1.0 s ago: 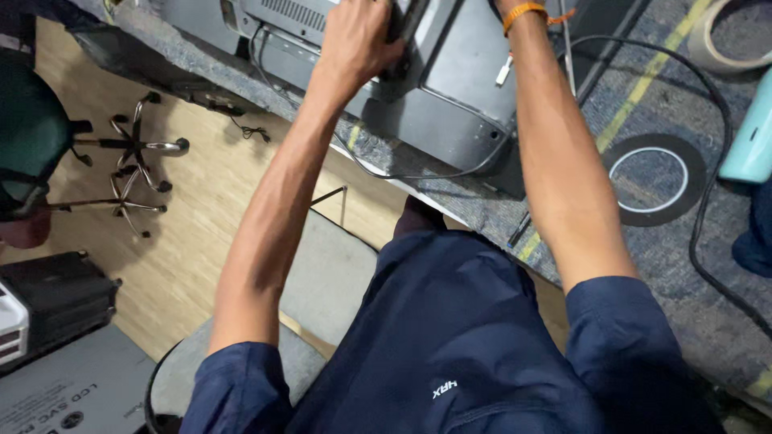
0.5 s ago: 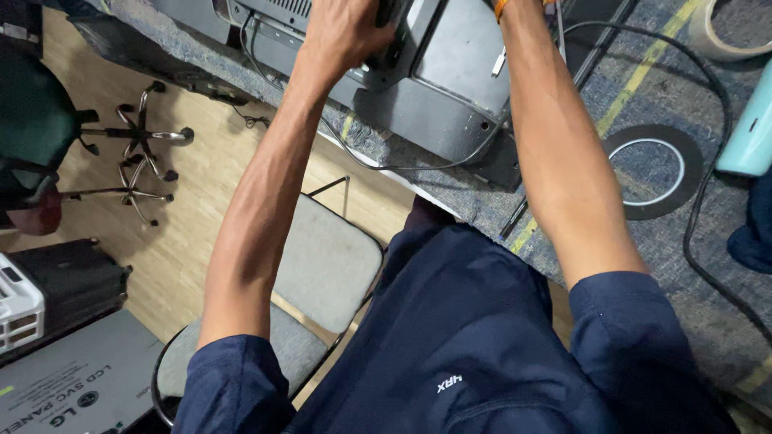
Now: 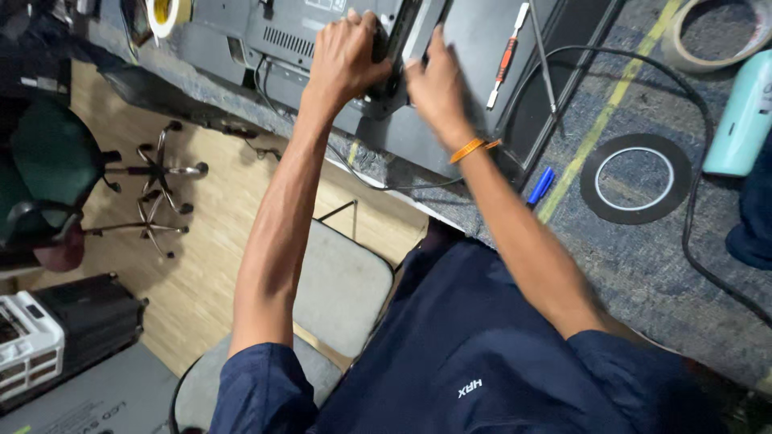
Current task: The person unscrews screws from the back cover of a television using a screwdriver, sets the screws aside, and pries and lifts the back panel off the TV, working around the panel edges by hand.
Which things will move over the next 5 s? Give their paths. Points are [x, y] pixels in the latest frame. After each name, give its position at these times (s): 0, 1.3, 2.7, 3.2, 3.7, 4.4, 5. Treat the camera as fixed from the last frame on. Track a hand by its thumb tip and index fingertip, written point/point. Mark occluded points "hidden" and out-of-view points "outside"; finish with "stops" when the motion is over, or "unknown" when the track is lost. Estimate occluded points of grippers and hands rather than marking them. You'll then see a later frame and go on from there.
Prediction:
dark grey TV back cover: [332, 18] [343, 2] [334, 1] [332, 8] [334, 9] outside outside
left hand: [411, 49]/outside [400, 54]/[378, 0] [421, 63]/[403, 30] [385, 111]/[363, 108] [399, 82]/[373, 93] [390, 58]/[376, 81] [394, 54]/[379, 79]
right hand: [407, 38]/outside [411, 17]/[417, 26] unknown

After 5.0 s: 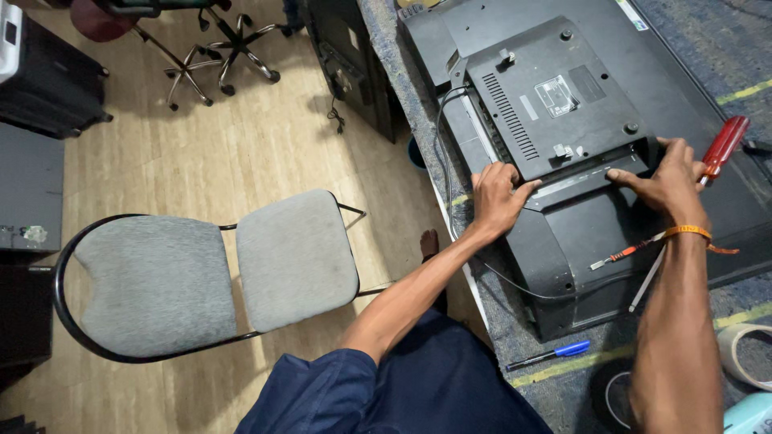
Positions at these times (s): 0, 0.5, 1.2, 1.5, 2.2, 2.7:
left hand: [547, 179]/[520, 182] [546, 181]/[519, 185] [550, 184]/[522, 186] [549, 186]/[523, 177] [585, 239]/[561, 212] [583, 242]/[561, 217]
right hand: [597, 172]/[662, 131] [592, 175]/[666, 139] [601, 177]/[676, 144] [601, 179]/[676, 148] [603, 183]/[675, 155] [609, 187]/[674, 167]

